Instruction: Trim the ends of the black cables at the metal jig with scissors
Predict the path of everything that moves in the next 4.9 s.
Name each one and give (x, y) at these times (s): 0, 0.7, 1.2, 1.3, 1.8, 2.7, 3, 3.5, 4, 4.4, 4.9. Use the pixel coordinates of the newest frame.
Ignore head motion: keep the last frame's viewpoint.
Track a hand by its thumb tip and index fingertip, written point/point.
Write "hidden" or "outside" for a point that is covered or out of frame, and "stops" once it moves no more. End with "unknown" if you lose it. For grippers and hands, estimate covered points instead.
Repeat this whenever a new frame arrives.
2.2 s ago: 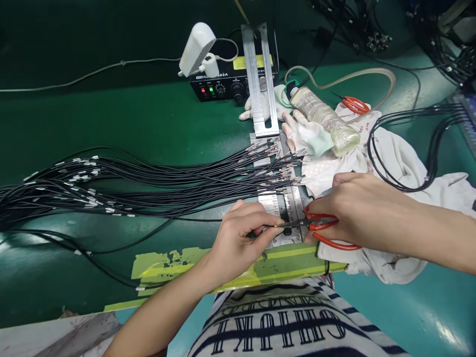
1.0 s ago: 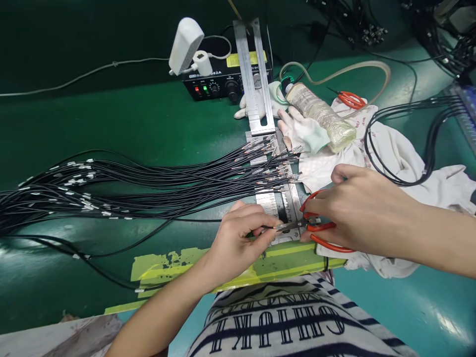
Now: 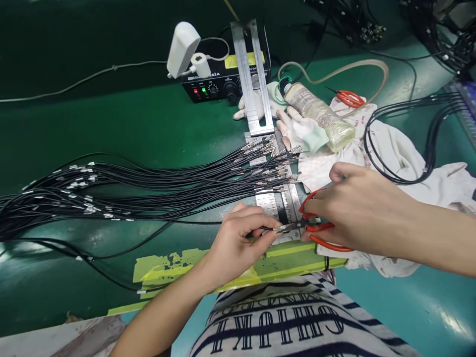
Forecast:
red-handled scissors: (311, 225) (327, 209) (320, 204) (320, 206) (310, 210) (315, 221) (314, 223) (315, 223) (315, 227) (315, 225) (331, 208)
black cable with metal tip: (192, 222) (186, 223) (184, 227) (183, 228) (188, 227) (193, 228) (193, 228) (194, 228) (194, 228) (195, 228) (198, 237)
left hand: (276, 229)/(281, 232) (275, 222)/(275, 219) (263, 209)/(267, 206) (264, 210)/(266, 203) (275, 219)/(277, 219) (280, 228)/(288, 232) (279, 230)/(286, 234) (280, 233)/(288, 235) (280, 236)/(288, 236) (282, 236)/(288, 236) (283, 252)/(278, 250)
right hand: (311, 225)/(327, 219) (304, 235)/(333, 227) (296, 217)/(309, 218) (296, 220)/(311, 218) (286, 224)/(298, 214) (311, 219)/(327, 212) (314, 214)/(333, 217) (318, 218)/(335, 220) (315, 227)/(335, 222) (309, 232)/(334, 224) (322, 222)/(350, 210)

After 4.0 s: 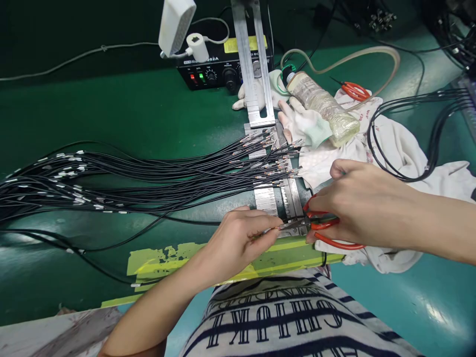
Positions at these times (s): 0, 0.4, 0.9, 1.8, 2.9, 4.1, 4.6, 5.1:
red-handled scissors: (315, 223) (315, 221) (332, 204) (327, 209) (323, 238) (322, 236) (312, 226) (327, 195)
black cable with metal tip: (190, 222) (191, 221) (194, 231) stops
black cable with metal tip: hidden hidden hidden (212, 211) (216, 214) (211, 216) (197, 214) (203, 220)
left hand: (279, 231)/(287, 232) (281, 232)/(287, 231) (282, 248)/(277, 245) (289, 221)/(298, 216) (288, 240)/(295, 237) (286, 239)/(293, 237) (287, 231)/(289, 236) (282, 225)/(289, 217)
right hand: (315, 223)/(336, 219) (308, 227)/(334, 221) (321, 218)/(351, 207) (314, 220)/(336, 215) (320, 237)/(343, 236) (314, 243)/(340, 231) (309, 236)/(325, 227) (304, 202)/(329, 197)

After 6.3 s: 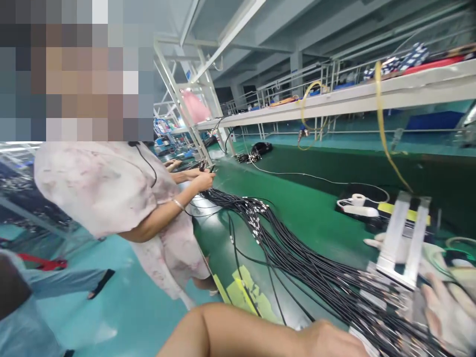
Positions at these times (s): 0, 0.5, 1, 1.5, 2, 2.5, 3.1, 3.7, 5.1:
black cable with metal tip: hidden hidden (314, 291) (309, 311) (308, 291) (318, 294) (316, 309) (312, 309) (319, 321)
left hand: outside/(364, 355) (287, 252)/(286, 241) outside outside (370, 355)/outside outside outside outside outside

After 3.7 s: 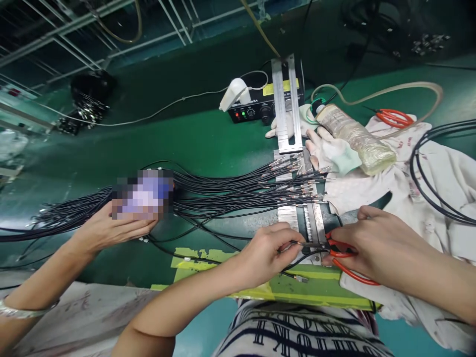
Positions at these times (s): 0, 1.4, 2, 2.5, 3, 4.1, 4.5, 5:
red-handled scissors: (335, 251) (356, 214) (371, 219) (366, 255) (362, 264) (363, 280) (362, 284) (360, 286)
black cable with metal tip: (231, 237) (241, 240) (241, 240) (241, 240) (241, 240) hidden hidden hidden
black cable with metal tip: hidden (233, 216) (246, 219) (244, 232) (246, 235) (249, 236) stops
left hand: (299, 246)/(307, 246) (293, 225)/(296, 223) (308, 224)/(315, 219) (322, 252)/(331, 250) (324, 263)/(328, 271) (324, 274)/(333, 278) (322, 278)/(329, 281) (320, 282)/(328, 282)
right hand: (324, 252)/(353, 255) (335, 213)/(359, 227) (340, 222)/(345, 226) (353, 258)/(374, 257) (357, 265)/(376, 264) (353, 286)/(389, 287) (350, 291)/(381, 286) (356, 288)/(377, 288)

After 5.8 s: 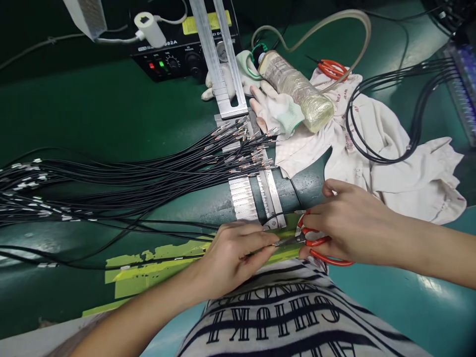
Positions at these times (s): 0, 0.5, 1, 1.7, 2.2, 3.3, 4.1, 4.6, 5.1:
red-handled scissors: (309, 238) (311, 234) (323, 231) (315, 247) (312, 250) (317, 208) (278, 217) (273, 220) (274, 221)
black cable with metal tip: (190, 224) (189, 226) (191, 226) (190, 227) (191, 226) (156, 227) stops
black cable with metal tip: hidden hidden hidden hidden hidden (139, 190) (149, 204) (154, 202) (156, 202)
left hand: (274, 247)/(283, 243) (273, 249)/(282, 242) (274, 246)/(280, 246) (271, 254)/(278, 250) (273, 261)/(282, 256) (203, 192)/(209, 190) (232, 227)/(238, 228) stops
right hand: (307, 235)/(322, 235) (303, 241)/(331, 235) (310, 240)/(334, 233) (307, 249)/(331, 244) (305, 254)/(333, 250) (301, 215)/(333, 215) (262, 229)/(287, 214) (261, 225)/(286, 215) (268, 225)/(285, 213)

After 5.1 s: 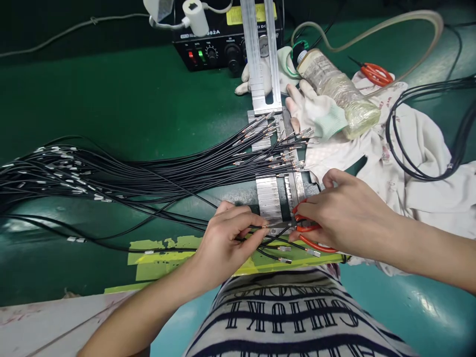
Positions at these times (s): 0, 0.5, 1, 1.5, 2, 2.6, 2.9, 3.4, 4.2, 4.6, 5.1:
red-handled scissors: (302, 227) (299, 227) (300, 227) (299, 230) (312, 218) (310, 223) (306, 231) (302, 234) (300, 234) stops
left hand: (266, 229)/(268, 229) (267, 233)/(268, 231) (267, 233)/(267, 233) (268, 233)/(269, 234) (259, 229)/(270, 228) (262, 234)/(268, 238) (259, 236)/(264, 236) (261, 236)/(265, 238) stops
right hand: (295, 230)/(314, 220) (287, 238)/(318, 227) (288, 235)/(319, 225) (287, 235)/(312, 226) (296, 219)/(329, 221) (292, 230)/(327, 225) (292, 234)/(324, 231) (288, 240)/(317, 233) (288, 239)/(315, 228) (291, 239)/(315, 233) (294, 236)/(316, 236)

